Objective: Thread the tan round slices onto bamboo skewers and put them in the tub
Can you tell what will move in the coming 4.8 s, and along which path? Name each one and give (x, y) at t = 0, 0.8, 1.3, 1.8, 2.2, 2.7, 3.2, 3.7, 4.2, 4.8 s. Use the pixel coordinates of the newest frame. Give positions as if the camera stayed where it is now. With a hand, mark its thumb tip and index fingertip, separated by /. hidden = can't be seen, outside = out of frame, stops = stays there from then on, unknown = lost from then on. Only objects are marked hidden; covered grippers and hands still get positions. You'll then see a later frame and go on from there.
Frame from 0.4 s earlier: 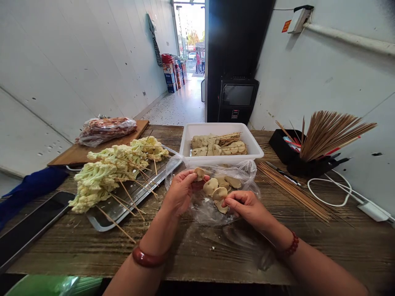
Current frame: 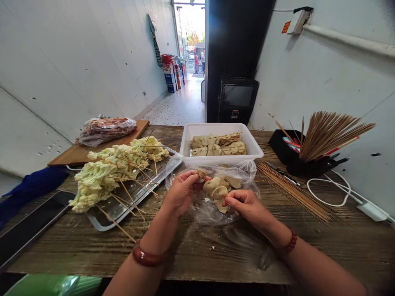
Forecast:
bamboo skewer with tan slices: (219, 194) (217, 193) (217, 192) (215, 193) (215, 191) (211, 185) (213, 183) (215, 185) (213, 188) (213, 188)
small tan round slice: (201, 175) (201, 172) (203, 172) (202, 174) (203, 172) (198, 166) (199, 163) (200, 162) (198, 165) (198, 166)
left hand: (204, 175)/(204, 177) (203, 172)/(204, 173) (205, 173)/(206, 174) (203, 172)/(202, 175) (202, 169)/(205, 172) (209, 172)/(209, 171) (216, 180)/(213, 175) (221, 184)/(219, 181) (206, 171)/(208, 170) (210, 175)/(210, 176)

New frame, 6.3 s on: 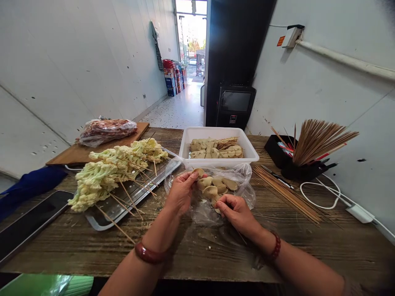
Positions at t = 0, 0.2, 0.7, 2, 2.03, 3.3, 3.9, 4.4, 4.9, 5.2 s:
bamboo skewer with tan slices: (210, 192) (210, 191) (211, 189) (233, 174) (233, 174) (230, 176) (229, 176) stops
small tan round slice: (198, 173) (199, 172) (198, 171) (225, 151) (224, 151) (220, 154) (219, 154) (217, 155) stops
left hand: (201, 172)/(202, 174) (201, 171)/(203, 172) (204, 173)/(208, 174) (222, 199)/(231, 189) (222, 200)/(232, 189) (197, 178)/(199, 179) (201, 183)/(200, 179) (200, 184)/(201, 182) (197, 183)/(200, 182) (198, 185)/(199, 185)
right hand: (216, 202)/(218, 212) (216, 200)/(217, 210) (216, 198)/(217, 207) (240, 182)/(234, 186) (240, 182)/(234, 186) (236, 187)/(231, 191) stops

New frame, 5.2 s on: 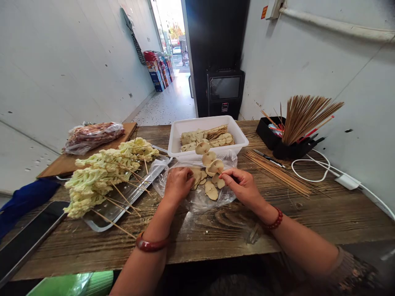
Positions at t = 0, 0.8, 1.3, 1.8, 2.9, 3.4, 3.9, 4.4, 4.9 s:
bamboo skewer with tan slices: (216, 167) (216, 167) (216, 171) (216, 171) (205, 186) stops
small tan round slice: (202, 148) (203, 148) (202, 150) (201, 151) (188, 171) stops
tan oval slice: (195, 174) (194, 171) (188, 167) (187, 165) (178, 162) (178, 162) (177, 162) (177, 162) (181, 162)
left hand: (192, 178)/(193, 177) (197, 174)/(191, 156) (188, 167)/(182, 166) (184, 166)/(182, 162) (176, 163)/(174, 158) (177, 163)/(174, 158) (176, 163)/(172, 157) (177, 163)/(173, 157) (182, 163)/(177, 156)
right hand: (223, 176)/(219, 181) (223, 176)/(219, 180) (222, 179)/(219, 183) (222, 180)/(218, 185) (213, 193)/(212, 199) stops

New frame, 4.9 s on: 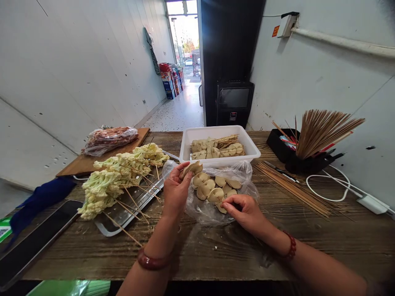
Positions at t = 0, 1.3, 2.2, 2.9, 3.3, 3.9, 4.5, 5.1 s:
left hand: (195, 171)/(189, 163) (191, 170)/(183, 163) (191, 172)/(183, 165) (189, 170)/(186, 164) (193, 170)/(196, 170) stops

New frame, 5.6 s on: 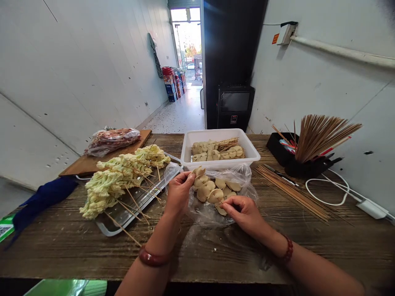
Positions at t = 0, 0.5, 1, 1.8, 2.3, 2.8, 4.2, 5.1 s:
bamboo skewer with tan slices: (215, 196) (215, 193) (219, 187) (219, 189) (211, 185) (211, 186) (210, 190) (209, 191)
small tan round slice: (201, 181) (201, 176) (205, 172) (204, 172) (194, 168) (195, 166) (193, 170) (192, 172)
tan oval slice: (198, 173) (199, 169) (203, 165) (202, 166) (192, 161) (193, 160) (189, 164) (188, 167)
left hand: (197, 174)/(197, 174) (193, 170)/(200, 172) (217, 185)/(213, 174) (222, 187)/(213, 176) (214, 182)/(204, 170) (214, 181)/(205, 173) (192, 171)/(185, 165) (196, 171)/(190, 166)
right hand: (223, 205)/(223, 213) (223, 202)/(222, 210) (224, 197)/(222, 203) (223, 198)/(223, 206) (222, 202)/(223, 210) (223, 200)/(224, 209) (222, 204)/(224, 213) (221, 205)/(223, 214)

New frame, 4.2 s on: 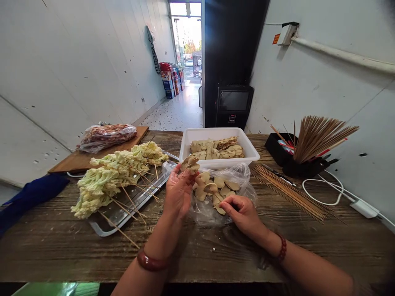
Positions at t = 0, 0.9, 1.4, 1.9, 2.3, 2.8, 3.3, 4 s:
small tan round slice: (193, 169) (192, 171) (194, 172) (194, 174) stops
left hand: (192, 170)/(184, 163) (195, 170)/(189, 165) (199, 171)/(193, 164) (185, 166)/(178, 164) (187, 167)/(176, 163) (188, 168)/(178, 163) (184, 167)/(176, 162) (190, 168)/(182, 161)

